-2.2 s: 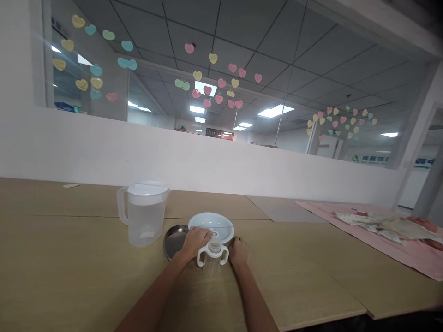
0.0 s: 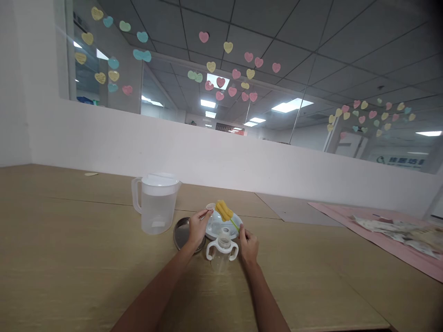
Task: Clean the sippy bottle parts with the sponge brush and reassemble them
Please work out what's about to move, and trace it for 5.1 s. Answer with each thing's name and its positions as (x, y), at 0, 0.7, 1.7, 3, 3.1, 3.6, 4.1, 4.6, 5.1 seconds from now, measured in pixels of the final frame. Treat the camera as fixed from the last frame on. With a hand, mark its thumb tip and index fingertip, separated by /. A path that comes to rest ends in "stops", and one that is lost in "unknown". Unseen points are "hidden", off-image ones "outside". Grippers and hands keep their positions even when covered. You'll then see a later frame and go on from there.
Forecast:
yellow sponge brush with green handle: (230, 218) (225, 223) (229, 216) (231, 215) (230, 215) (229, 216) (241, 213) (239, 213) (224, 224)
clear straw with white weight: (210, 208) (207, 206) (188, 203) (178, 237) stops
clear dome cap: hidden hidden (216, 224) hidden hidden hidden hidden (215, 209) (208, 214)
left hand: (213, 211)/(212, 211) (211, 210)/(212, 209) (190, 204)/(191, 206) (214, 228)/(213, 221) (214, 227)/(212, 216) (214, 226)/(212, 221) (226, 226)/(223, 223) (213, 210)/(216, 203) (209, 216)/(207, 209)
right hand: (241, 226)/(238, 240) (237, 229)/(238, 239) (243, 227)/(241, 235) (241, 233)/(238, 230) (241, 233)/(238, 232) (241, 233)/(237, 235) (247, 230)/(245, 229) (246, 231)/(243, 230) (240, 237)/(237, 241)

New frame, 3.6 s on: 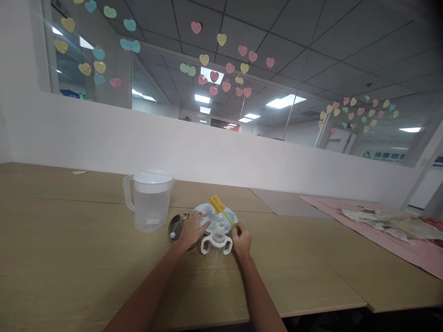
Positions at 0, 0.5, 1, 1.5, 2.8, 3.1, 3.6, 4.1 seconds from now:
yellow sponge brush with green handle: (224, 212) (235, 208) (233, 209) (218, 220) (228, 216) (230, 213) (228, 215) (224, 214)
clear dome cap: hidden hidden (209, 205) (203, 211) (186, 214) (188, 223) (185, 220) (185, 220)
left hand: (209, 222)/(207, 217) (221, 222)/(218, 219) (208, 207)/(211, 200) (203, 213)/(202, 205) (188, 214)/(185, 207) (188, 225)/(189, 222) (212, 228)/(215, 229) (208, 221)/(209, 216)
right hand: (235, 228)/(232, 230) (241, 225)/(239, 224) (240, 226)/(237, 225) (234, 231)/(231, 235) (244, 229)/(238, 230) stops

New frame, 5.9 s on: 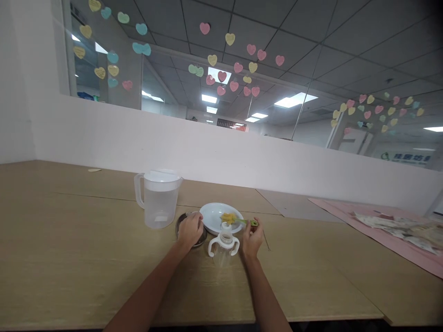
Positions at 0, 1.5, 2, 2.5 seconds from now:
white screw collar with spout: (226, 226) (213, 218) (216, 216) (217, 219)
left hand: (199, 220)/(202, 220) (214, 223)/(212, 219) (218, 223)/(212, 220) (218, 226)/(216, 213)

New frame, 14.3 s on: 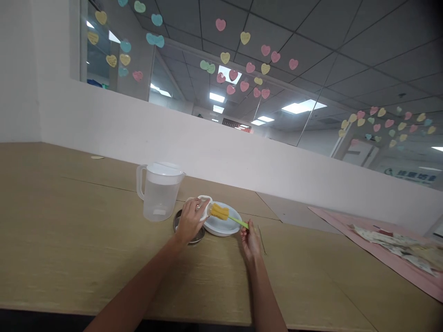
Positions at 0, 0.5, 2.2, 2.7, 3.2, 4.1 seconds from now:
clear sippy bottle with white handles: (199, 210) (198, 210) (199, 211) (198, 210) (217, 232) (222, 245)
left hand: (206, 214)/(209, 201) (205, 214)/(208, 200) (203, 214)/(211, 203) (205, 213)/(206, 200) (222, 239)/(215, 216) (190, 212)/(189, 214)

